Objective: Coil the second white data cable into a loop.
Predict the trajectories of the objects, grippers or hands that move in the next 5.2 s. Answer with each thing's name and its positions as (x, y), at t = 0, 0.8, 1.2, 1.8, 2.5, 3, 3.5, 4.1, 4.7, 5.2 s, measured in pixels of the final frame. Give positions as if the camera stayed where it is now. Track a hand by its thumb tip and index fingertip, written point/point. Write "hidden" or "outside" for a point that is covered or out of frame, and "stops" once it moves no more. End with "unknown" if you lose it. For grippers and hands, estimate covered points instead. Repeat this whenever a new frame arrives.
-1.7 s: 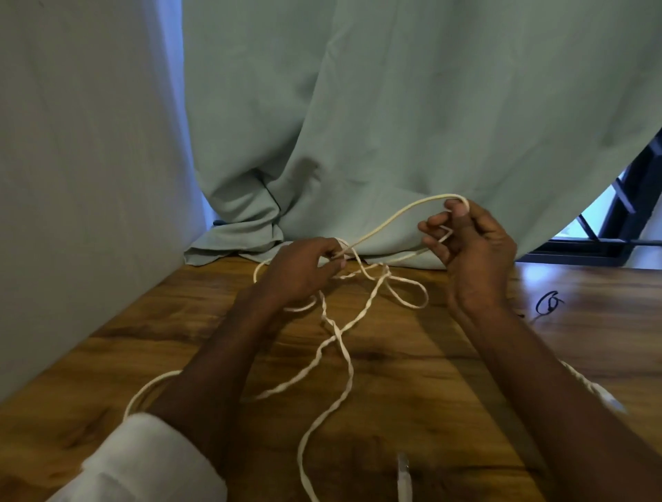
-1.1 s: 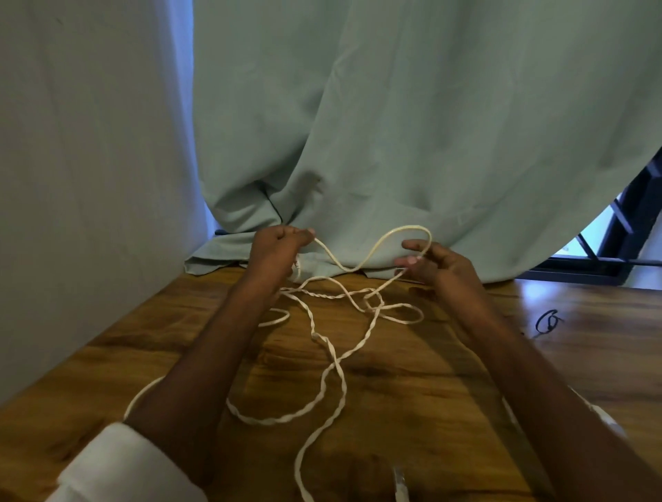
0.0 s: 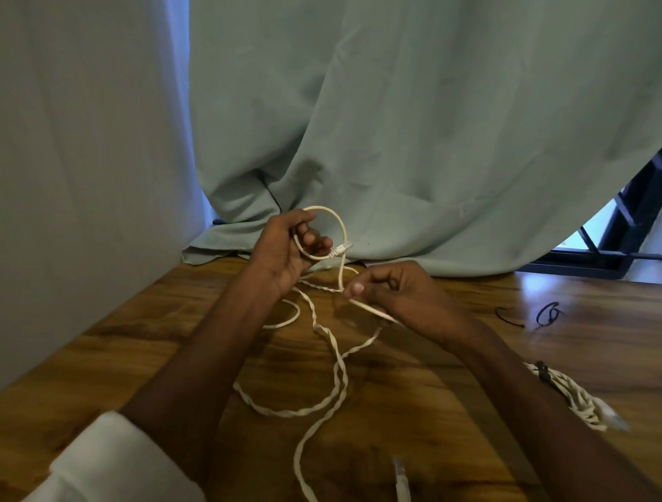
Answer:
smooth white data cable: (342, 264) (332, 258) (344, 273) (352, 268) (393, 243) (376, 233) (366, 212) (329, 275) (373, 239) (366, 206)
twisted white data cable: (346, 354) (346, 354) (346, 354) (346, 354) (346, 354) (346, 354) (346, 354) (346, 354) (397, 362) (401, 349)
left hand: (313, 217)/(303, 229) (301, 193)/(324, 191) (360, 218)/(379, 245) (337, 208)/(361, 250) (380, 230)/(363, 258) (358, 223)/(348, 246) (327, 204)/(324, 205) (323, 196)/(334, 221) (356, 225)/(343, 256) (297, 210)/(292, 227)
right hand: (356, 281)/(347, 284) (365, 271)/(362, 285) (362, 260)/(356, 280) (380, 241)/(372, 271) (402, 232)/(391, 256) (387, 235)/(370, 258) (377, 257)/(382, 272) (324, 302)/(328, 306) (379, 263)/(385, 237) (403, 271)/(400, 257)

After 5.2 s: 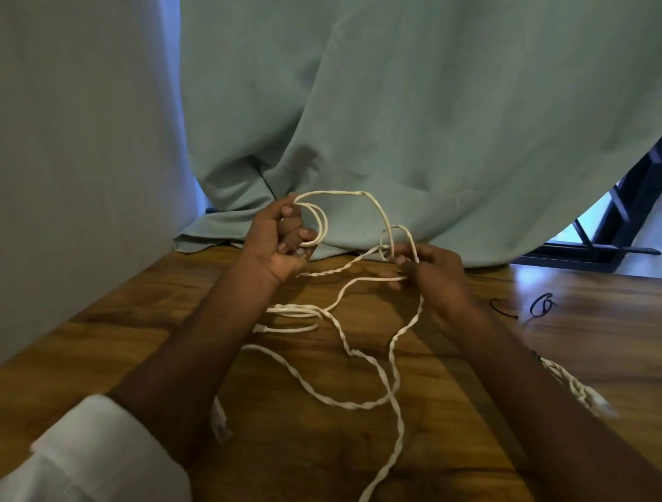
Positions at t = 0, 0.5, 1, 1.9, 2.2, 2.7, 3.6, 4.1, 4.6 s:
smooth white data cable: (362, 194) (359, 204) (400, 226) (415, 216) (419, 213) (402, 207) (362, 213) stops
twisted white data cable: (396, 336) (405, 334) (405, 324) (401, 326) (393, 320) (398, 318) (373, 314) (368, 312) (378, 292)
left hand: (292, 197)/(286, 213) (291, 208)/(290, 223) (343, 228)/(348, 260) (367, 236)/(367, 265) (399, 259)/(385, 284) (408, 276)/(396, 282) (353, 257)/(351, 288) (348, 249)/(348, 285) (342, 248)/(347, 284)
right hand: (398, 260)/(396, 246) (398, 262)/(393, 251) (399, 271)/(396, 264) (408, 274)/(410, 268) (400, 267)/(405, 255) (390, 267)/(390, 248) (390, 303)/(363, 289) (374, 314)/(377, 307) (395, 289)/(398, 280)

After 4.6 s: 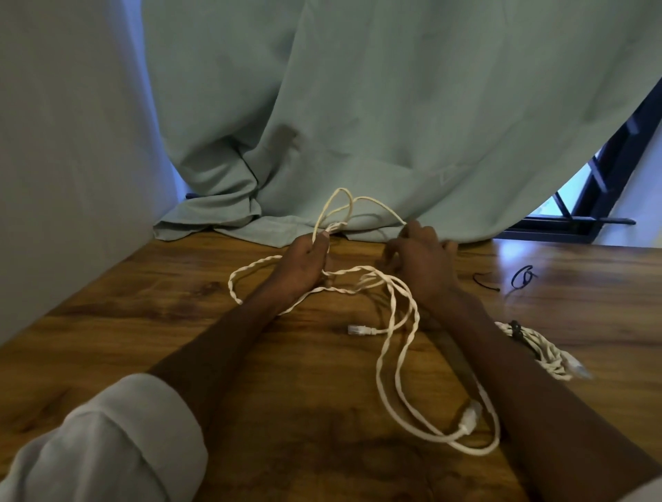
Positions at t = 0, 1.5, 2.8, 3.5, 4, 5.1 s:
smooth white data cable: (346, 197) (324, 229) (338, 228) (353, 210) (343, 222) (343, 192)
twisted white data cable: (362, 271) (377, 253) (375, 274) (340, 272) (380, 284) (391, 272)
left hand: (326, 229)/(333, 265) (313, 220)/(321, 248) (346, 259)/(343, 241) (339, 240)/(335, 249) (343, 214)/(351, 246) (348, 240)/(352, 252)
right hand: (381, 267)/(383, 259) (398, 232)/(385, 208) (388, 236)/(375, 225) (374, 270)/(366, 263) (365, 260)/(359, 253) (378, 219)/(356, 217)

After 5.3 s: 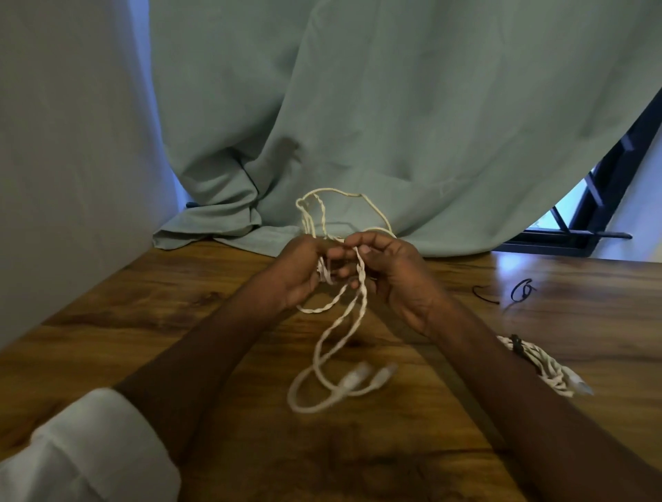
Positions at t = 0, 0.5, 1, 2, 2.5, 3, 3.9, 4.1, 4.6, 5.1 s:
smooth white data cable: (357, 196) (332, 188) (344, 213) (325, 178) (344, 187) (340, 193) (313, 186) (320, 188) (332, 210) (318, 205)
twisted white data cable: (361, 285) (312, 292) (306, 294) (360, 299) (374, 292) (360, 292) (353, 292) (354, 298) (376, 351) (373, 359)
left hand: (342, 249)/(355, 256) (309, 231)/(324, 235) (282, 217)/(290, 234) (278, 178)/(285, 200) (297, 199)/(303, 222) (306, 215)/(315, 220) (284, 200)/(293, 217) (290, 200)/(296, 219) (280, 210)/(289, 224) (274, 199)/(282, 220)
right hand: (358, 249)/(344, 245) (352, 253)/(343, 244) (427, 244)/(417, 241) (365, 253)/(368, 230) (384, 245)/(381, 220) (377, 244)/(366, 225) (392, 234)/(394, 199) (347, 227)/(341, 204) (408, 230)/(403, 215) (381, 222)/(378, 212)

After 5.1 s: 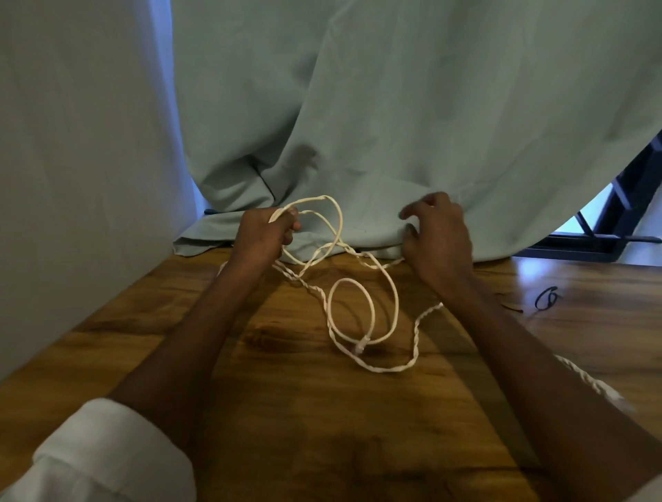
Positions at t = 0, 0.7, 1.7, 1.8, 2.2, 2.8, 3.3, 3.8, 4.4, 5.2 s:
smooth white data cable: (336, 212) (353, 226) (346, 256) (346, 256) (341, 256) (328, 261) (344, 255) (342, 255) (352, 222) (338, 242)
twisted white data cable: (393, 368) (437, 395) (433, 371) (432, 369) (432, 367) (426, 364) (423, 363) (416, 365) (407, 358) (403, 348)
left hand: (293, 207)/(301, 228) (303, 217)/(309, 234) (298, 218)/(300, 239) (299, 228)/(299, 244) (296, 230)/(297, 245) (277, 234)/(286, 240) (303, 215)/(310, 235) (302, 214)/(302, 235) (315, 215)/(320, 239) (293, 214)/(300, 225)
right hand: (400, 229)/(397, 219) (412, 241)/(410, 231) (425, 249)/(423, 239) (410, 254)/(412, 231) (359, 266)/(344, 261) (370, 264)/(353, 259) (375, 266)/(348, 248) (368, 260)/(346, 244) (321, 262)/(319, 247) (361, 237)/(347, 235)

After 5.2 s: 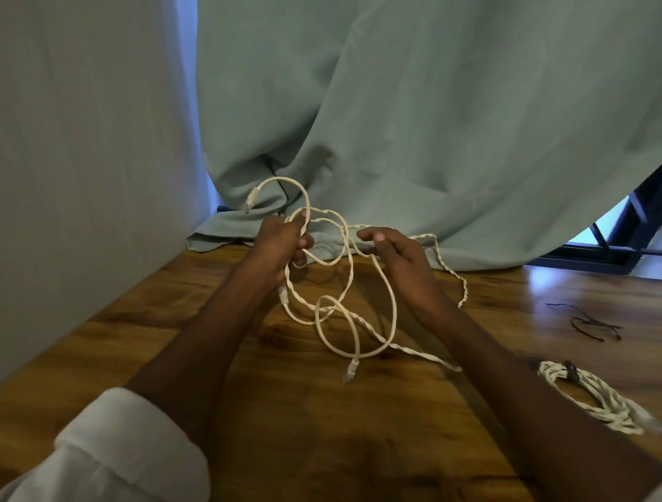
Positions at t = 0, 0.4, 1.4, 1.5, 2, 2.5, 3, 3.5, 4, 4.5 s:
smooth white data cable: (352, 243) (381, 246) (359, 246) (360, 244) (352, 244) (366, 249) (322, 248) (331, 228) (330, 224) (367, 235)
twisted white data cable: (414, 352) (423, 380) (417, 417) (417, 415) (415, 391) (415, 389) (417, 393) (421, 377) (423, 377) (439, 400)
left hand: (308, 214)/(314, 225) (353, 228)/(345, 256) (322, 214)/(316, 238) (321, 212)/(318, 237) (314, 214)/(310, 235) (325, 217)/(318, 238) (290, 225)/(286, 231) (275, 206)/(275, 207) (319, 187)/(300, 211) (369, 268)/(354, 255)
right hand: (376, 240)/(361, 237) (384, 233)/(375, 243) (363, 265)/(353, 242) (364, 259)/(356, 251) (380, 283)/(378, 253) (383, 252)/(374, 249) (378, 262)/(381, 242) (353, 283)/(362, 250) (348, 267)/(340, 261) (392, 226)/(393, 207)

